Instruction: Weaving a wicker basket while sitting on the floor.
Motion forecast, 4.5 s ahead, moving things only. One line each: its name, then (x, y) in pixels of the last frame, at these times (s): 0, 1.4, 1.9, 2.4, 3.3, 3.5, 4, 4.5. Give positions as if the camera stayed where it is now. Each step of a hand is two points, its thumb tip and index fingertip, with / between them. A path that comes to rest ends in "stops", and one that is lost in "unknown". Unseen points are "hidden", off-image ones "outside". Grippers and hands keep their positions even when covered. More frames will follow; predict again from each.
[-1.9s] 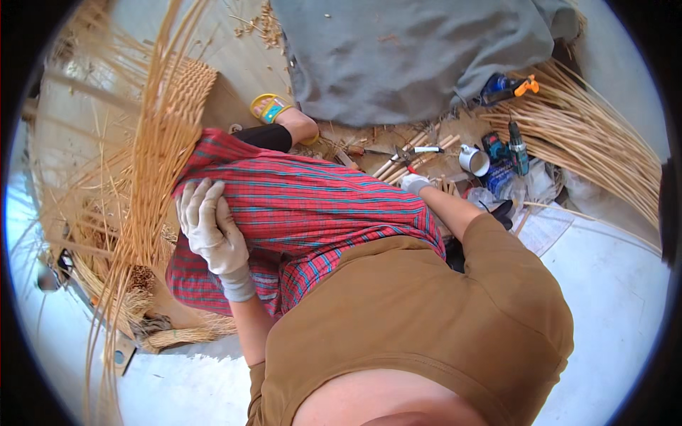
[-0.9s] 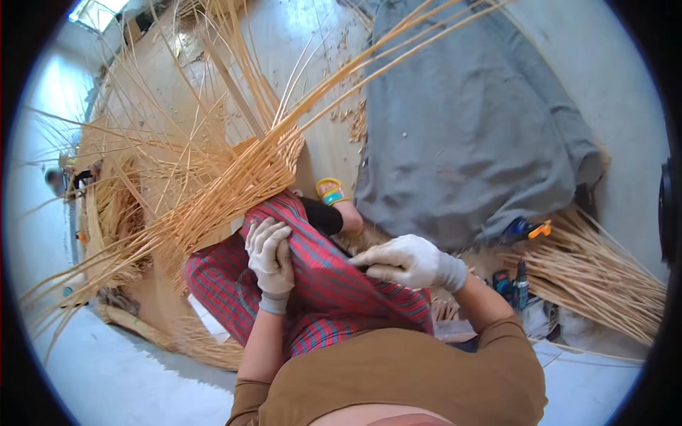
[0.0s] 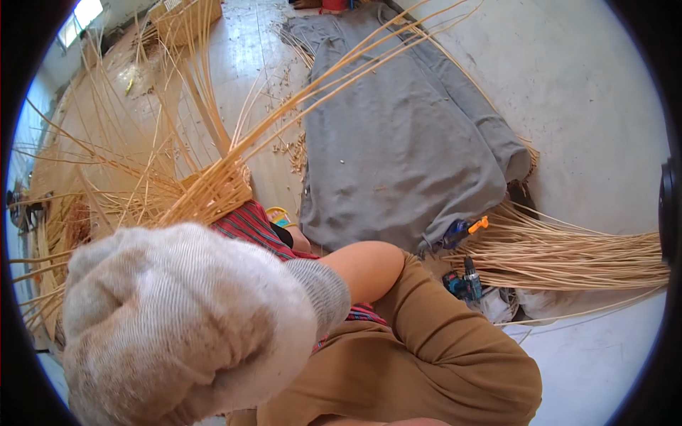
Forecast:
unfinished wicker basket: (202, 197) (202, 197) (202, 197) (202, 197) (202, 197) (202, 197) (180, 210) (176, 210)
left hand: (248, 257)/(247, 249) (253, 256)/(252, 250) (248, 267)/(249, 258) (141, 284)/(116, 265) unknown

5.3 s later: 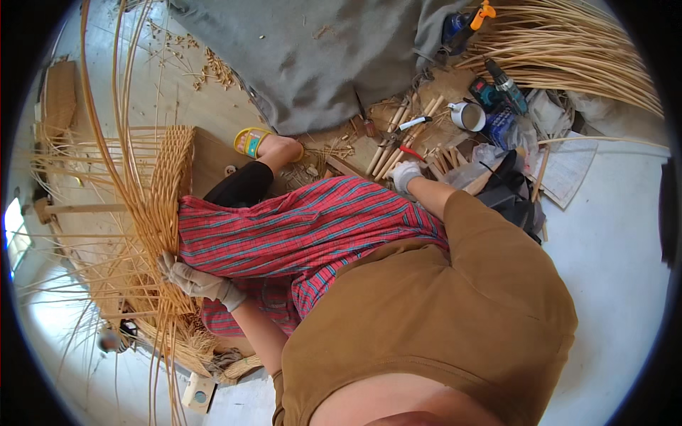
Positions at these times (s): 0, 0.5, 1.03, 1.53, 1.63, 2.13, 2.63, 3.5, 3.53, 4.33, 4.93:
unfinished wicker basket: (155, 202) (170, 229) (170, 229) (170, 229) (170, 229) (184, 196) (176, 198) (170, 191) (170, 189) (191, 210) (183, 222)
small tape measure: (230, 170) (230, 170) (230, 170) (230, 155) (231, 150) (233, 113) (123, 173) (207, 117) (201, 109) (241, 137) (168, 206)
left hand: (177, 266)/(166, 251) (235, 273)/(205, 265) (228, 261)/(225, 257) (250, 245)/(234, 240) (232, 259)/(209, 261) (172, 280)/(177, 274) (178, 265)/(187, 254) (158, 266)/(169, 259) (158, 265)/(169, 258) (228, 269)/(219, 276) (211, 220)/(215, 215)
right hand: (397, 183)/(393, 177) (401, 185)/(400, 183) (251, 161)/(250, 160) (242, 157)/(240, 153) (240, 145)/(239, 140) (230, 133)/(225, 120) (122, 185)/(112, 175) (211, 118)/(185, 120) (207, 111)/(181, 113) (233, 159)/(219, 144) (169, 210)/(166, 202)

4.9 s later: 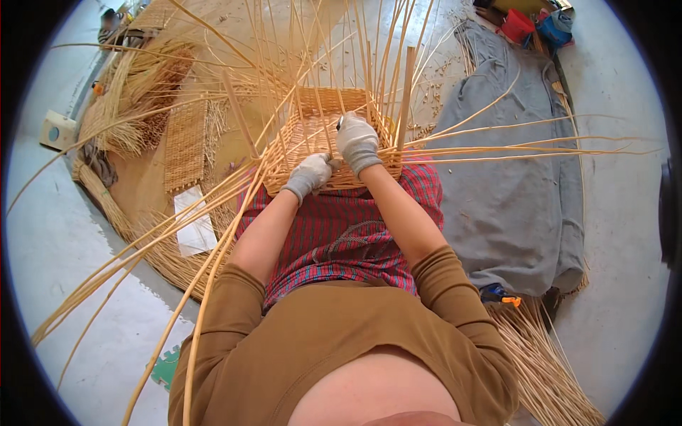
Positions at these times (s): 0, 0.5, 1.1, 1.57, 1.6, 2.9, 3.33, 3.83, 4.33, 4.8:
small tape measure: (341, 122) (433, 139) (397, 93) (316, 131) (318, 131) (436, 59) (430, 55) (428, 63) (403, 271) (403, 271)
left hand: (331, 165)/(330, 167) (246, 186)/(249, 181) (255, 99)/(255, 105) (318, 117)/(320, 113) (320, 118)/(322, 114) (233, 67)/(237, 61) (233, 67)/(237, 61) (223, 69)/(226, 61) (338, 203)/(341, 195) (400, 168)/(396, 125)
right hand: (342, 126)/(348, 122) (414, 132)/(415, 127) (383, 91)/(392, 90) (301, 137)/(313, 80) (304, 138)/(315, 81) (426, 58)/(422, 51) (430, 58)/(413, 47) (420, 63)/(403, 43) (419, 152)/(410, 136) (446, 152)/(447, 146)

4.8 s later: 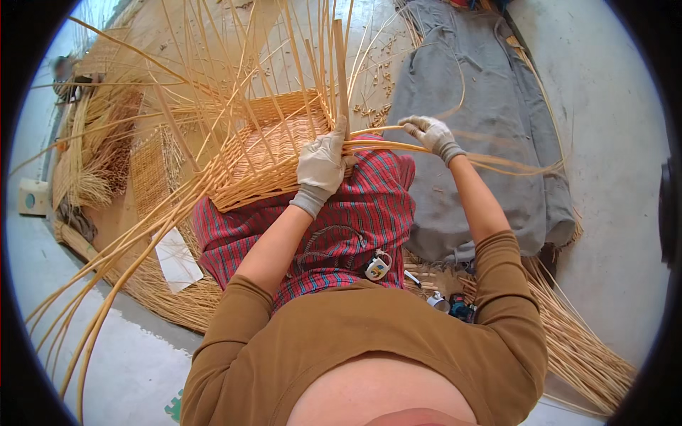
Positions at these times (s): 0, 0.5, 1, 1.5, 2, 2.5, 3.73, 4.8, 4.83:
unfinished wicker basket: (272, 149) (272, 144) (286, 149) (265, 155) (273, 156) (252, 156) (281, 152) (267, 140) (267, 142)
left hand: (352, 159)/(337, 116) (319, 146)/(309, 127) (269, 129)/(275, 137) (328, 57)/(342, 60) (201, 210)/(205, 211) (206, 233)/(192, 223) (219, 198)/(206, 165) (250, 172)/(223, 170) (250, 172)/(221, 171)
right hand: (401, 131)/(401, 125) (304, 187)/(285, 178) (323, 150)/(342, 138) (331, 128)/(343, 126) (318, 135)/(326, 121) (164, 268)/(160, 258) (211, 320)/(213, 296) (289, 156)/(285, 150) (286, 160)/(281, 153)

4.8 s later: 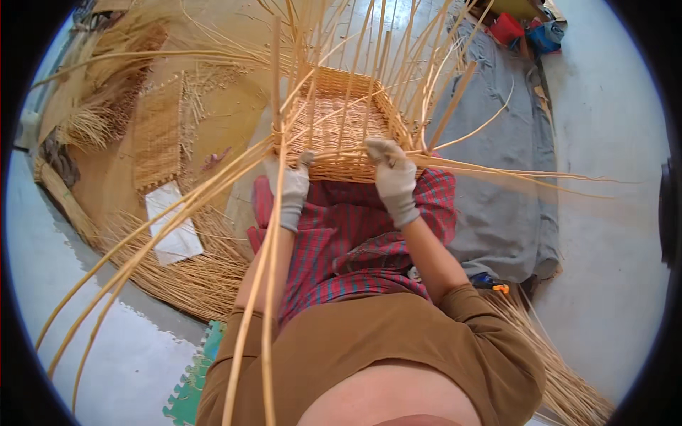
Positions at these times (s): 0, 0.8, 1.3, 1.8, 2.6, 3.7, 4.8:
unfinished wicker basket: (343, 128) (337, 128) (351, 124) (346, 130) (344, 129) (348, 128) (368, 129)
left hand: (314, 153)/(273, 142) (296, 147)/(274, 140) (335, 141)/(328, 146) (339, 145)/(336, 150) (374, 142)/(368, 143) (283, 158)/(264, 151) (276, 175)/(267, 150)
right hand: (374, 155)/(371, 147) (394, 150)/(396, 143) (399, 152)/(404, 150) (385, 117)/(383, 104) (389, 111)/(395, 88) (362, 182)/(355, 177) (208, 52)/outside

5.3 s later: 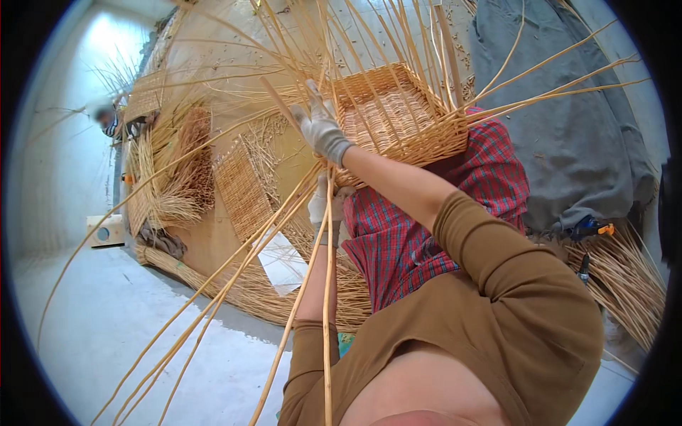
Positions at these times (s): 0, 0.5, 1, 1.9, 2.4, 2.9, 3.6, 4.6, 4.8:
unfinished wicker basket: (394, 119) (385, 126) (381, 124) (368, 128) (372, 131) (375, 127) (374, 130) (360, 134) (355, 134)
left hand: (350, 191)/(329, 178) (339, 178)/(334, 180) (362, 159)/(346, 150) (371, 151)/(362, 162) (398, 139)/(396, 142) (399, 118)/(389, 125) (433, 111)/(432, 117) (291, 193)/(294, 191) (292, 211)/(301, 200)
right hand: (292, 115)/(305, 92) (386, 140)/(381, 145) (401, 133)/(405, 128) (418, 127)/(410, 137) (442, 109)/(444, 106) (457, 102)/(456, 97) (429, 58)/(432, 21) (312, 262)/(285, 253) (305, 264)/(281, 255)

